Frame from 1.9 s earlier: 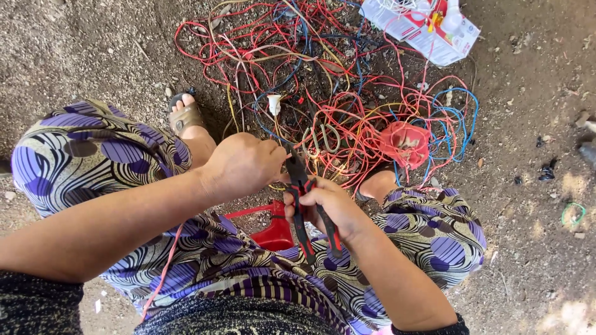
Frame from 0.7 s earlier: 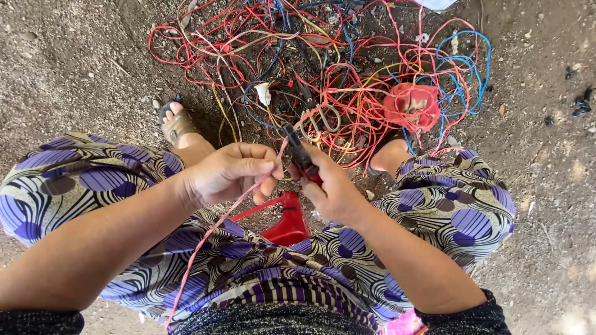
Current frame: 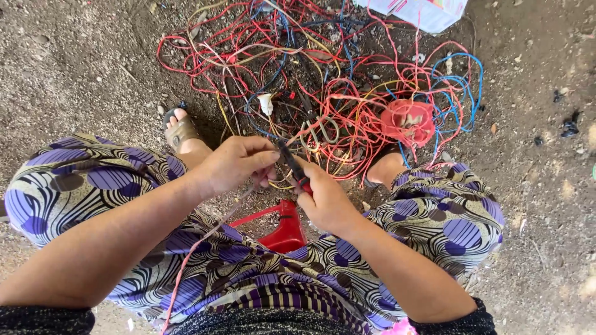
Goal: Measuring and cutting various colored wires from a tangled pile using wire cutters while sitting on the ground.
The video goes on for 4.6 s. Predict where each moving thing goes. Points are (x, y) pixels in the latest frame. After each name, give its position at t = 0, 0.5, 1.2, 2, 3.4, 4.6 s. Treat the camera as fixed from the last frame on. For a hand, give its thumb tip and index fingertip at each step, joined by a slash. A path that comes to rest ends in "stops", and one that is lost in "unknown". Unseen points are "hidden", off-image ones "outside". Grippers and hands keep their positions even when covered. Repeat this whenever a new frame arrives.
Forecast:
red and black wire cutters: (295, 171) (301, 184) (300, 190) (301, 182) (305, 178) (305, 174)
long pinkish-red wire: (248, 195) (206, 213) (201, 216) (209, 228) (211, 207) (203, 226)
left hand: (276, 156)/(279, 162) (265, 151)/(257, 161) (267, 153)/(263, 162) (268, 147)/(276, 158) (273, 167)/(279, 169) (272, 153)/(277, 161)
right hand: (303, 193)/(291, 162) (299, 193)/(287, 173) (300, 199)/(286, 178) (296, 192)/(284, 172) (299, 194)/(287, 179) (303, 191)/(288, 178)

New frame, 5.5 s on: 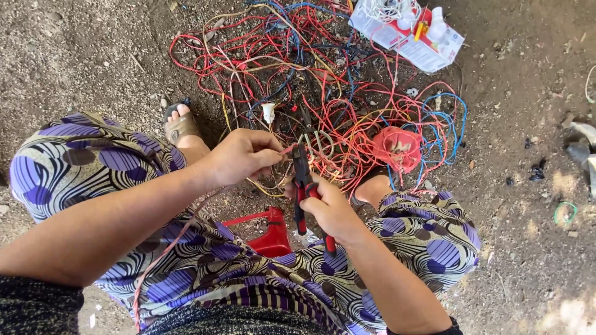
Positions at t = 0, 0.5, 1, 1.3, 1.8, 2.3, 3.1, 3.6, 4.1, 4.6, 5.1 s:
red and black wire cutters: (305, 188) (312, 181) (310, 181) (308, 184) (306, 166) (305, 176) (308, 176) (308, 165) (310, 173) (298, 190) (302, 168)
long pinkish-red wire: (207, 201) (245, 187) (194, 201) (179, 217) (178, 224) (215, 194) (219, 195) (179, 227) (220, 192) (174, 228) (252, 175)
left hand: (278, 156)/(284, 159) (278, 164)/(283, 172) (265, 136)/(260, 142) (265, 142)/(256, 154) (272, 148)/(260, 160) (277, 153)/(278, 159) (271, 154)/(272, 156) (277, 142)/(268, 150) (281, 152)/(287, 158) (276, 150)/(268, 160) (278, 153)/(285, 168)
right hand: (301, 204)/(287, 182) (309, 198)/(296, 185) (309, 198)/(295, 179) (305, 202)/(287, 179) (314, 191)/(309, 155) (300, 194)/(289, 173) (302, 188)/(291, 169) (314, 183)/(311, 147) (307, 191)/(295, 170) (295, 200)/(284, 181) (310, 185)/(304, 150)

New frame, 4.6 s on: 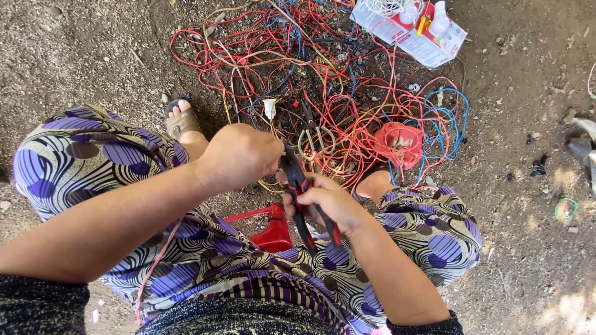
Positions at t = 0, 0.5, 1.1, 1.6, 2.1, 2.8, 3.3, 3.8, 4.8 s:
red and black wire cutters: (301, 189) (305, 167) (306, 183) (308, 174) (308, 186) (304, 172) (302, 181) (307, 168) (362, 132)
long pinkish-red wire: (177, 226) (254, 174) (209, 195) (213, 189) (181, 226) (238, 180) (210, 192) (219, 186) (172, 129)
left hand: (279, 148)/(271, 158) (281, 151)/(288, 167) (273, 154)/(274, 158) (279, 153)/(282, 161) (279, 141)/(266, 153) (276, 161)/(279, 169) (265, 147)/(264, 158) (278, 150)/(282, 163) (103, 153)/(135, 152)
right hand: (298, 198)/(286, 180) (313, 184)/(307, 148) (297, 193)/(287, 171) (304, 190)/(295, 169) (306, 193)/(297, 176) (311, 181)/(301, 149) (298, 190)/(290, 172) (304, 186)/(294, 170) (356, 142)/(352, 112)

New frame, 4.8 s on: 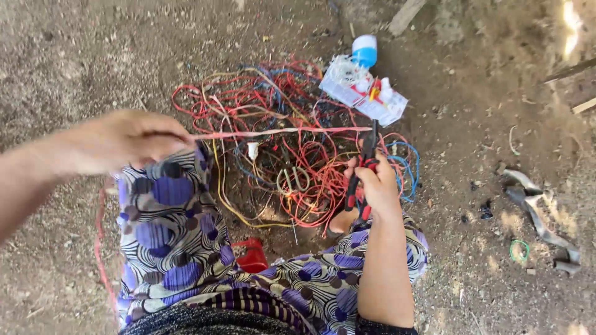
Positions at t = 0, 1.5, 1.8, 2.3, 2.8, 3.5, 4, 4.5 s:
red and black wire cutters: (367, 164) (414, 176) (391, 177) (361, 179) (296, 195) (399, 164) (382, 177) (327, 178)
long pinkish-red wire: (223, 135) (231, 134) (216, 100) (252, 160) (308, 158) (307, 167) (312, 149) (300, 156)
left hand: (175, 141)/(193, 146) (35, 197)/(70, 188) (165, 169)/(194, 157) (297, 122)/(305, 116) (340, 128)/(337, 133) (295, 162)/(298, 184) (296, 151)/(303, 158) (290, 149)/(301, 160)
right hand: (361, 171)/(360, 148) (410, 173)/(413, 165) (398, 177)/(396, 164) (355, 211)/(355, 161) (295, 212)/(282, 194) (394, 162)/(400, 150) (375, 175)/(382, 166) (320, 191)/(316, 169)

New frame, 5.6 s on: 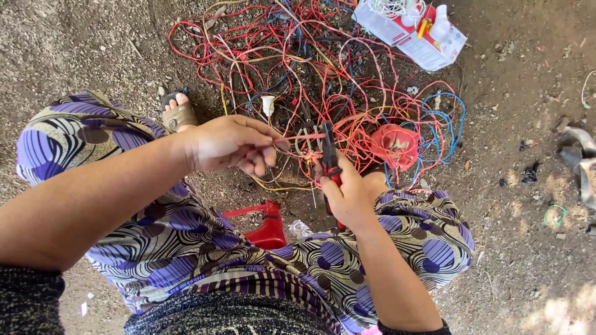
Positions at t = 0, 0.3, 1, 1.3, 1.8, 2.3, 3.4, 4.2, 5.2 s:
red and black wire cutters: (331, 166) (328, 174) (308, 162) (314, 173) (312, 157) (299, 165) (315, 160) (304, 165) (310, 177)
long pinkish-red wire: (296, 139) (292, 144) (288, 145) (286, 142) (279, 138) (306, 144) (285, 147) (280, 157) (291, 143)
left hand: (267, 138)/(284, 145) (273, 146)/(279, 146) (267, 141)/(272, 142) (261, 144)/(263, 153) (251, 139)/(244, 140) (278, 154)/(285, 168) (274, 136)/(283, 155) (279, 149)/(285, 160) (271, 145)/(267, 142)
right hand: (322, 176)/(320, 154) (321, 182)/(316, 160) (309, 185)/(305, 157) (307, 183)/(301, 159) (315, 178)/(310, 147) (314, 183)/(306, 147) (311, 177)/(310, 151) (305, 187)/(297, 160) (302, 182)/(298, 171)

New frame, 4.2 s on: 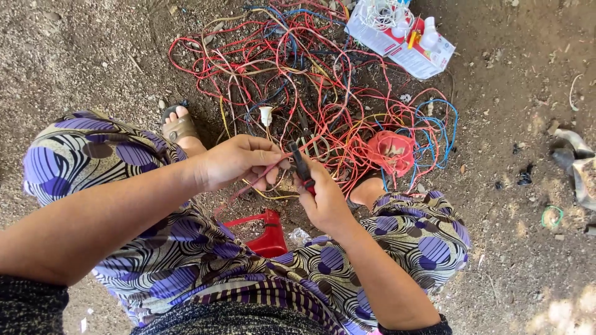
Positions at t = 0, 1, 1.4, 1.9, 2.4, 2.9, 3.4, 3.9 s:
red and black wire cutters: (302, 169) (308, 181) (309, 183) (338, 167) (332, 174) (338, 169) (328, 179) (334, 154)
long pinkish-red wire: (277, 162) (289, 148) (291, 153) (310, 142) (304, 148) (299, 136) (296, 142) (296, 142)
left hand: (277, 154)/(283, 165) (269, 151)/(265, 148) (275, 155)/(267, 160) (269, 138)/(286, 153) (271, 155)/(272, 154) (260, 135)/(268, 148) (251, 155)/(244, 155) (233, 163)/(237, 156)
right hand: (302, 191)/(294, 165) (301, 186)/(295, 175) (302, 189)/(296, 172) (330, 172)/(326, 156) (324, 178)/(321, 162) (332, 174)/(328, 149) (324, 178)/(319, 159) (330, 177)/(335, 145)

